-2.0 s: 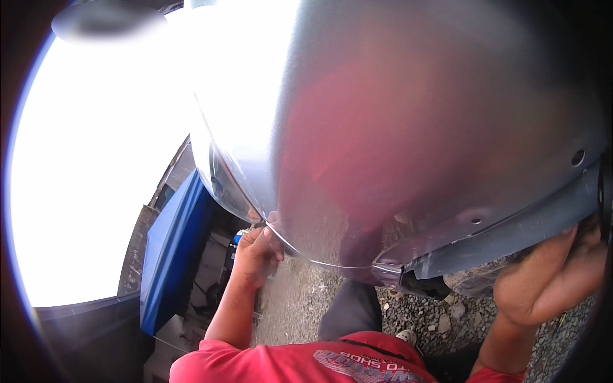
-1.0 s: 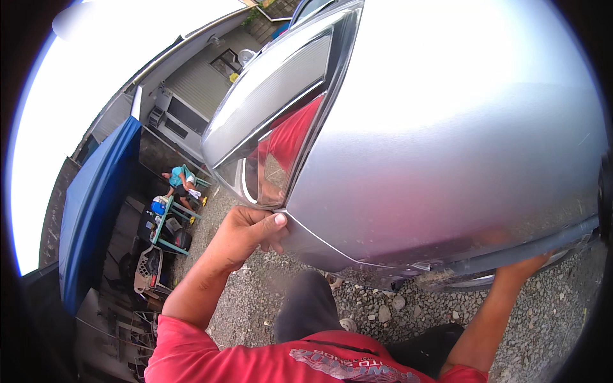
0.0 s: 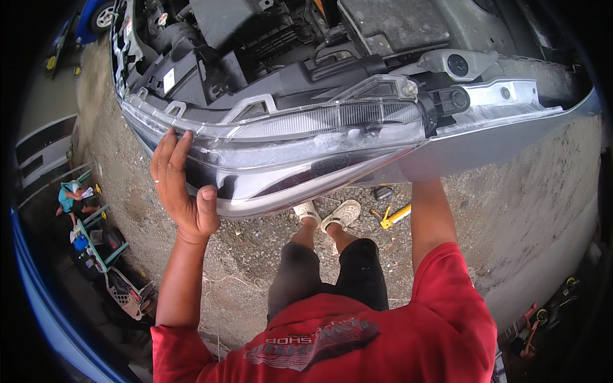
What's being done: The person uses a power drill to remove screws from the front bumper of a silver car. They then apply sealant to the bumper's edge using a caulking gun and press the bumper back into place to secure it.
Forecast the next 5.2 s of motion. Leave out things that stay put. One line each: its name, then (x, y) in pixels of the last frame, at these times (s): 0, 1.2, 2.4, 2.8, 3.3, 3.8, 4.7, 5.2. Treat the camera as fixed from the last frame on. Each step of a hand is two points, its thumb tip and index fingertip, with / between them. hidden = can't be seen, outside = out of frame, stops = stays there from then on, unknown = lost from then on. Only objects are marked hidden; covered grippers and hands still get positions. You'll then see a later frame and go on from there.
silver front bumper: (294, 175) (294, 175) (294, 175) (294, 175) (296, 165) (292, 165) (272, 186) (276, 177)
left hand: (213, 186)/(185, 132) (220, 126)/(196, 53) (283, 124)/(294, 54) (288, 125)/(298, 54) (292, 126)/(303, 54) (285, 121)/(297, 53) (293, 130)/(297, 55) (295, 130)/(304, 53)
right hand: (408, 114)/(427, 102) (304, 260)/(315, 259) (373, 149)/(378, 141) (365, 156)/(379, 144) (382, 141)/(378, 139) (377, 148)/(372, 147) (367, 170)/(363, 164) (362, 155)/(365, 151)

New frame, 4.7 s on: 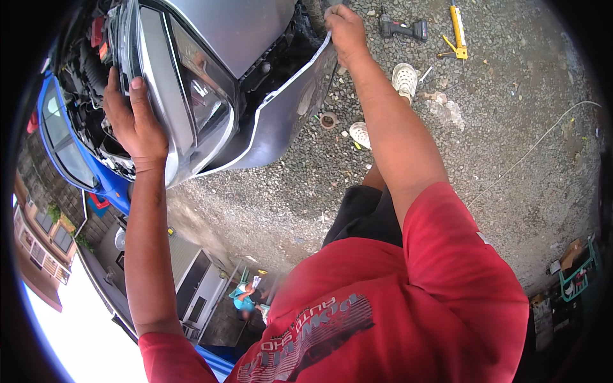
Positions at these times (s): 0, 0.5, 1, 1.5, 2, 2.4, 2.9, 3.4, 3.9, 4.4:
silver front bumper: (286, 113) (281, 103) (272, 119) (269, 129) (266, 126) (263, 128) (263, 126) (258, 135) (255, 138) (259, 140)
right hand: (324, 15)/(318, 17) (302, 16)/(307, 12) (280, 76)/(283, 54) (279, 105)/(260, 69) (280, 96)/(257, 66) (281, 97)/(256, 66) (280, 98)/(256, 67) (270, 97)/(254, 75) (272, 98)/(246, 77) (274, 96)/(250, 78)

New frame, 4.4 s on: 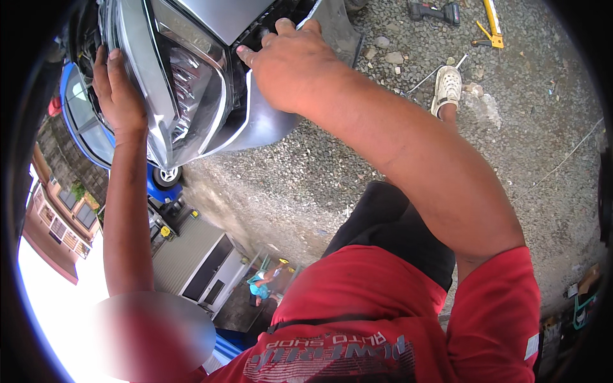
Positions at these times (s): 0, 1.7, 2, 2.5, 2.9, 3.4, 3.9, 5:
silver front bumper: (271, 121) (277, 119) (278, 121) (276, 120) (273, 120) (276, 119) (274, 120) (301, 56)
left hand: (111, 55)/(106, 47) (116, 51)/(105, 47) (117, 49)/(106, 44) (115, 50)/(109, 43) (123, 43)/(106, 45) (126, 42)/(106, 47) unknown
right hand: (276, 67)/(252, 49) (278, 70)/(252, 47) (276, 71)/(254, 49) (279, 70)/(252, 47) (276, 69)/(249, 48) (279, 69)/(252, 48) (274, 68)/(254, 45) (410, 127)/(402, 101)

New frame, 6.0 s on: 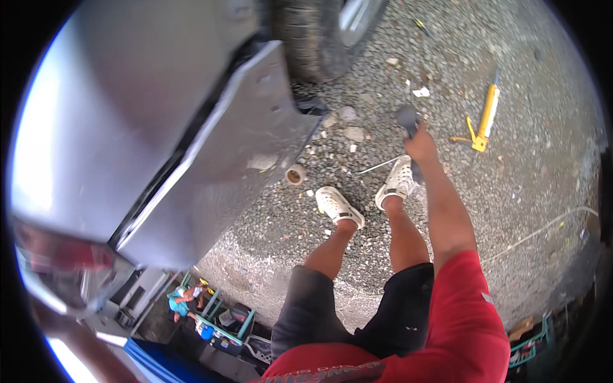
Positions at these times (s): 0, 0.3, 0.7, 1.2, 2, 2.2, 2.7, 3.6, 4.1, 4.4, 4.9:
silver front bumper: (222, 168) (222, 168) (249, 165) (182, 242) (188, 254) (187, 256) (185, 257) (171, 265) stops
dark gray cordless power drill: (412, 132) (437, 245) (434, 342) outside outside (191, 378) (193, 375) (196, 379) (200, 377) (196, 375) (195, 376)
right hand: (405, 137)/(417, 124) (426, 249)/(432, 238) (418, 324)/(427, 311) (269, 347)/(239, 326) (233, 345)/(185, 316) (238, 344)/(197, 305) (236, 341)/(205, 307) (234, 337)/(206, 300) (239, 340)/(215, 297) (238, 337)/(212, 299) (238, 339)/(209, 301)

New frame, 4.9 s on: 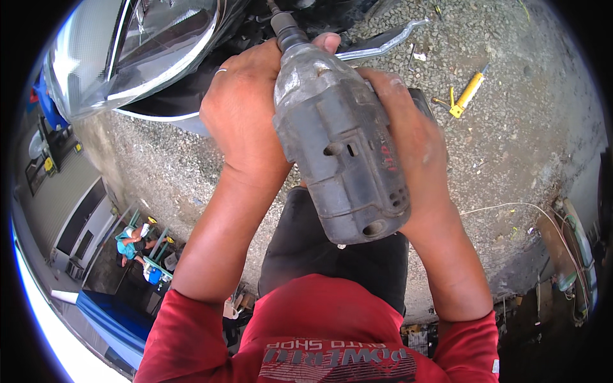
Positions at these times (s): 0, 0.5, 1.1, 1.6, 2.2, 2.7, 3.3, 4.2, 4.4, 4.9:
silver front bumper: (192, 124) (191, 124) (193, 126) (193, 128) (193, 127) (191, 127) (192, 129) (329, 64) (328, 66) (319, 67)
dark gray cordless power drill: (341, 146) (341, 145) (339, 145) (339, 142) (340, 142) (341, 140) (339, 129) (422, 191) (416, 196) (408, 196)
left hand: (341, 54)/(289, 71) (334, 46)/(281, 81) (334, 47)/(284, 80) (333, 50)/(289, 77) (330, 49)/(287, 76) (336, 49)/(287, 77) (332, 45)/(288, 70) (317, 38)/(267, 9) (313, 40)/(259, 6) (311, 49)/(238, 13)
right hand: (332, 150)/(353, 74) (331, 153)/(354, 73) (323, 157)/(354, 73) (333, 145)/(355, 74) (331, 143)/(353, 74) (329, 148)/(356, 68) (316, 148)/(343, 72) (401, 199)/(416, 167) (401, 205)/(414, 177) (400, 210)/(410, 185)

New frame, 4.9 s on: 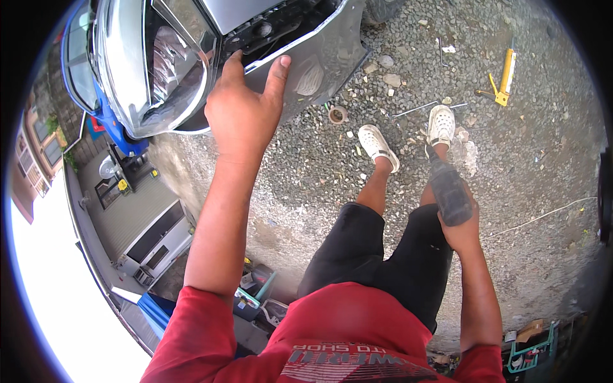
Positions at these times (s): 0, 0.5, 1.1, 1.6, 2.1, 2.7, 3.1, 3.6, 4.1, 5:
silver front bumper: (305, 75) (300, 78) (301, 74) (296, 74) (292, 73) (287, 63) (286, 61) stops
dark gray cordless power drill: (448, 191) (441, 195) (441, 189) (432, 191) (428, 191) (400, 174) (413, 171) (416, 171) (409, 170) (410, 160)
left hand: (287, 63)/(233, 54) (287, 61)/(224, 56) (289, 67)/(233, 53) (280, 69)/(224, 51) (274, 69)/(223, 46) (263, 80)/(214, 52) (269, 79)/(223, 65) (274, 66)/(227, 56) (201, 61)/(201, 67) (197, 64)/outside
right hand: (441, 208)/(449, 179) (436, 207)/(442, 188) (435, 199)/(443, 179) (428, 201)/(440, 179) (420, 203)/(431, 182) (393, 189)/(390, 174) (407, 186)/(405, 171) (407, 184)/(407, 170) (402, 182)/(399, 171) (402, 170)/(402, 160)

